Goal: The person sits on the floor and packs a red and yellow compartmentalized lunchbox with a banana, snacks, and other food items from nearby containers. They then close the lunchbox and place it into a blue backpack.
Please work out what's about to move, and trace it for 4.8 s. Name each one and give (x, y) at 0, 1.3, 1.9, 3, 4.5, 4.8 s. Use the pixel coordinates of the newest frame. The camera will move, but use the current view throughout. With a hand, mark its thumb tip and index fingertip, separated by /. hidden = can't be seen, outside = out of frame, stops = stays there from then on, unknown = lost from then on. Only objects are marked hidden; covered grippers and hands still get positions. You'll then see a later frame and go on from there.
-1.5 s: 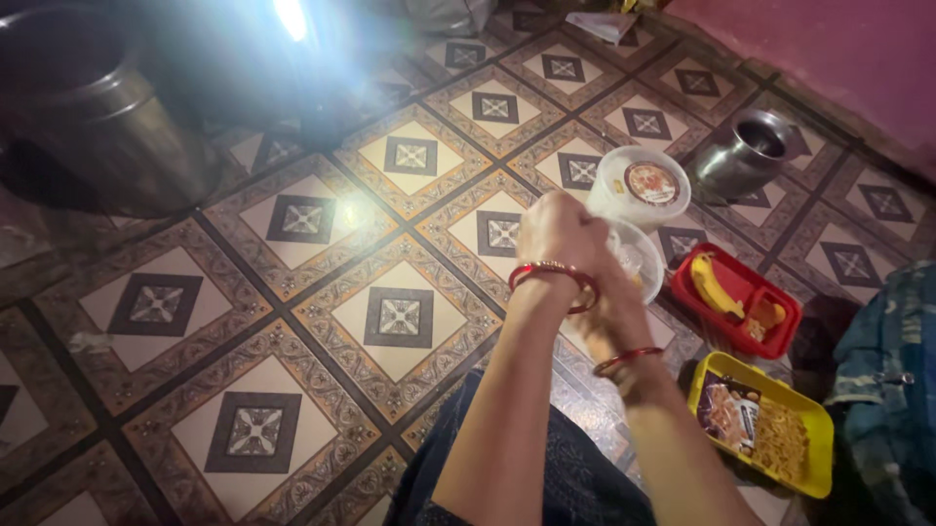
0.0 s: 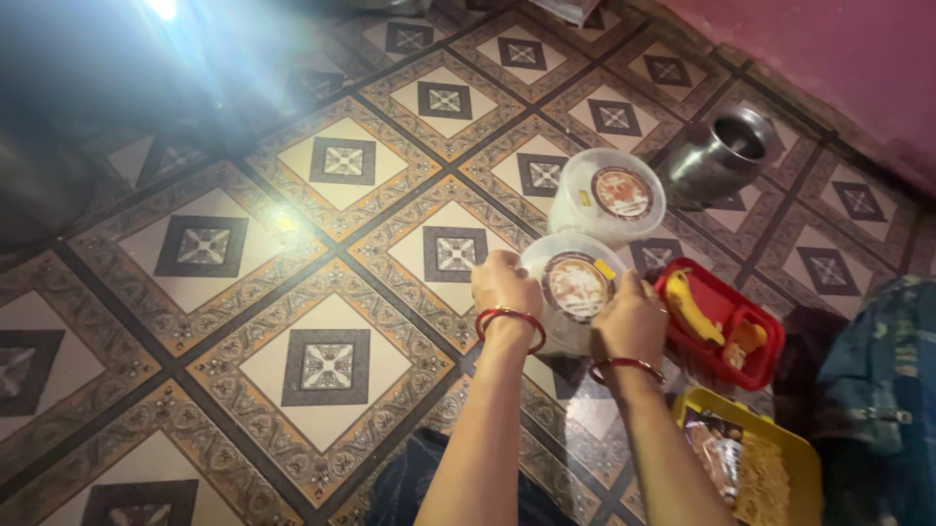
clear cookie tub with yellow sticker: (573, 291) (428, 243) stops
clear plastic tub for chickpeas: (605, 202) (602, 263) (612, 346) (605, 346) stops
clear round lid with brown label: (616, 193) (610, 257) (620, 334) (616, 338) (600, 209) (559, 232)
left hand: (523, 275)/(513, 259) (540, 248)/(536, 237) (571, 291)/(578, 283) (593, 301)/(584, 298) (578, 291)/(587, 284) (588, 296)/(586, 291)
right hand: (616, 294)/(619, 284) (639, 309)/(635, 309) (674, 343)/(681, 334) (640, 319)/(660, 289) (619, 253)/(623, 230) (643, 317)/(644, 299)

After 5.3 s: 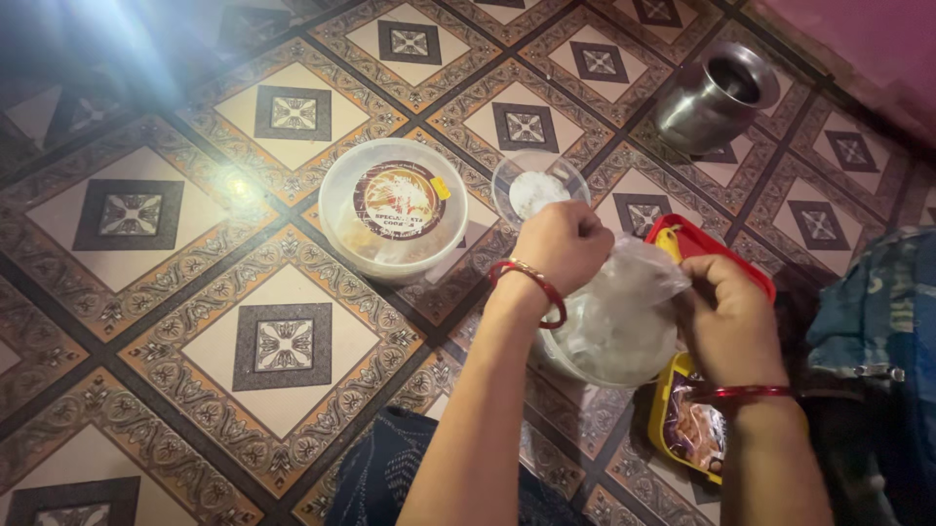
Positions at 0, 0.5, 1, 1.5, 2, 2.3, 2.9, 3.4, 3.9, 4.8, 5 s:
white plastic bag of chickpeas: (617, 307) (620, 299) (608, 320) (595, 313) (611, 317) (609, 316) (601, 320) stops
left hand: (610, 238)/(601, 245) (649, 283)/(642, 226) (562, 280)/(577, 282) (647, 298)/(644, 287) (603, 321)/(616, 299) (601, 298)/(607, 278) (604, 302)/(609, 291) (599, 308)/(608, 293) (608, 296)/(612, 287) (616, 310)/(606, 298) (605, 291)/(609, 287)
right hand: (674, 285)/(673, 279) (666, 276)/(637, 261) (621, 364)/(662, 290) (634, 326)/(643, 323) (609, 362)/(621, 294) (636, 315)/(627, 299) (615, 321)/(620, 308) (625, 316)/(627, 302) (625, 311)/(627, 300) (625, 304)/(630, 297) (621, 318)/(631, 290)

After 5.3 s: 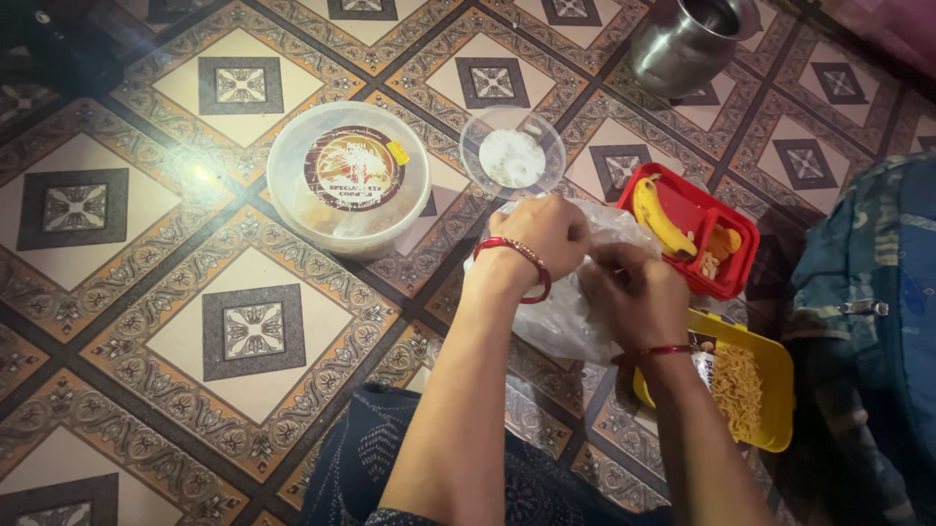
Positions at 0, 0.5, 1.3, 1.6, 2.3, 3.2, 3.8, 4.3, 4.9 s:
white plastic bag of chickpeas: (565, 285) (567, 287) (569, 271) (573, 271) (576, 274) (585, 278) (564, 278) (564, 270) (564, 281)
left hand: (577, 249)/(577, 247) (578, 252)/(573, 252) (559, 250)/(568, 248) (567, 235)/(570, 237) (573, 239)/(577, 237) (537, 199)/(527, 197) (617, 271)/(606, 266) (613, 266)/(598, 259) (615, 258)/(613, 264)
right hand: (590, 275)/(597, 262) (587, 273)/(592, 263) (585, 278)/(588, 270) (594, 263)/(589, 261) (606, 289)/(606, 256) (592, 303)/(601, 309) (588, 277)/(599, 277) (601, 280)/(611, 277) (612, 265)/(602, 278)

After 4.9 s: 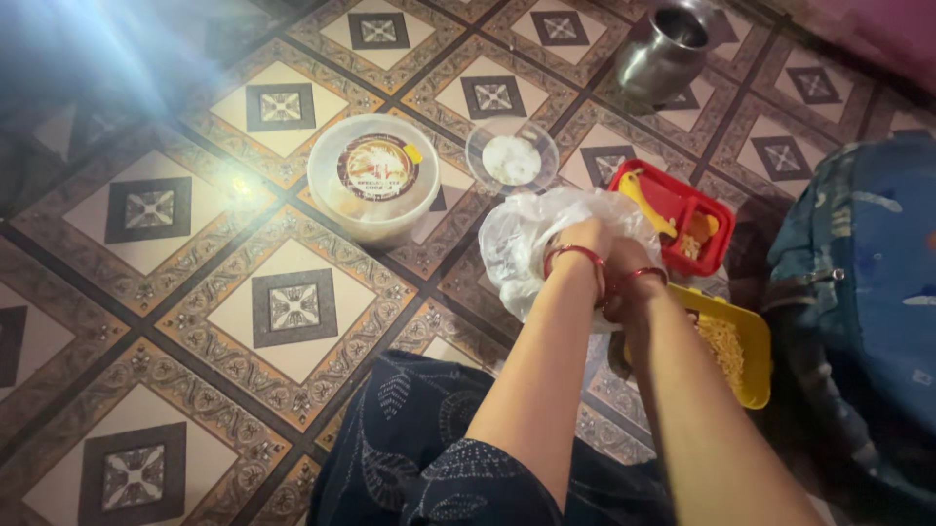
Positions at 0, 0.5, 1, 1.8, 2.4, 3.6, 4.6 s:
handful of roasted chickpeas: hidden hidden (665, 258) (758, 362) (751, 345) (734, 341) (734, 341)
left hand: (600, 231)/(600, 238) (572, 223)/(588, 225) (637, 219)/(655, 221) (743, 326)/(743, 323) (730, 312)/(724, 310) (730, 335)/(725, 333) (736, 304)/(747, 305)
right hand: (598, 237)/(590, 250) (603, 227)/(578, 225) (698, 231)/(675, 228) (778, 346)/(749, 330) (778, 335)/(748, 323) (791, 355)/(745, 356) (786, 343)/(775, 345)

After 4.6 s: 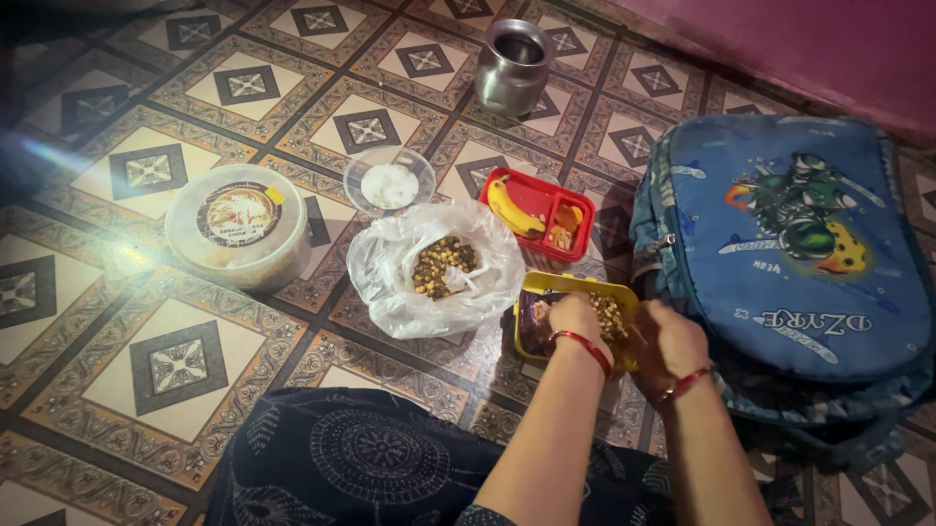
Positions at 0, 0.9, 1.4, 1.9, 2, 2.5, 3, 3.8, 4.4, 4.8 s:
white plastic bag of chickpeas: (436, 269) (434, 274) (462, 256) (469, 269) (471, 266) (476, 272) (474, 275) (473, 276) (474, 280) (484, 276)
left hand: (591, 286)/(600, 285) (449, 210)/(451, 222) (439, 246)/(418, 239) (449, 232)/(448, 220) (448, 231)/(451, 219) (445, 230)/(435, 208) (449, 229)/(448, 228) (448, 243)/(443, 233) (449, 242)/(439, 231) (420, 229)/(418, 217)
right hand: (635, 312)/(632, 316) (483, 256)/(484, 243) (464, 272)/(469, 254) (474, 228)/(485, 223) (477, 227)/(486, 228) (458, 253)/(455, 236) (474, 236)/(473, 234) (451, 268)/(459, 247) (451, 272)/(450, 252) (461, 286)/(454, 284)

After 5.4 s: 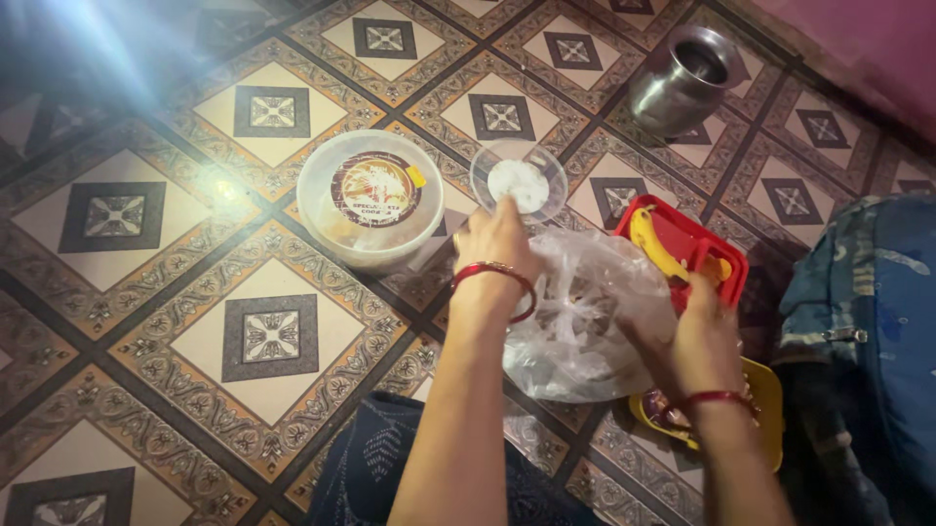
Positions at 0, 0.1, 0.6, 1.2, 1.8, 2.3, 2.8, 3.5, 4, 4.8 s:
clear plastic tub for chickpeas: hidden hidden (587, 314) (587, 272) (518, 267) (502, 260) (511, 266) (533, 278) stops
clear round lid with brown label: (518, 181) (518, 181) (518, 181) (518, 181) (518, 181) (518, 181) (541, 162) (539, 264) (532, 265) (528, 262)
white plastic bag of chickpeas: (586, 316) (583, 316) (595, 271) (581, 246) (516, 243) (498, 247) (498, 251) hidden hidden hidden
left hand: (546, 263)/(519, 219) (539, 279)/(511, 246) (583, 263)/(583, 244) (592, 263)/(591, 258) (544, 265)/(535, 257) (562, 244)/(557, 236) (565, 229)/(557, 226) (498, 211)/(493, 218) (479, 216)/(485, 211) (489, 226)/(488, 221)
right hand: (627, 323)/(680, 277) (622, 330)/(675, 290) (597, 305)/(621, 254) (575, 274)/(582, 271) (543, 277)/(530, 256) (552, 213)/(551, 199) (559, 188)/(565, 182) (592, 238)/(594, 228) (575, 224)/(576, 218) (568, 239)/(569, 248)

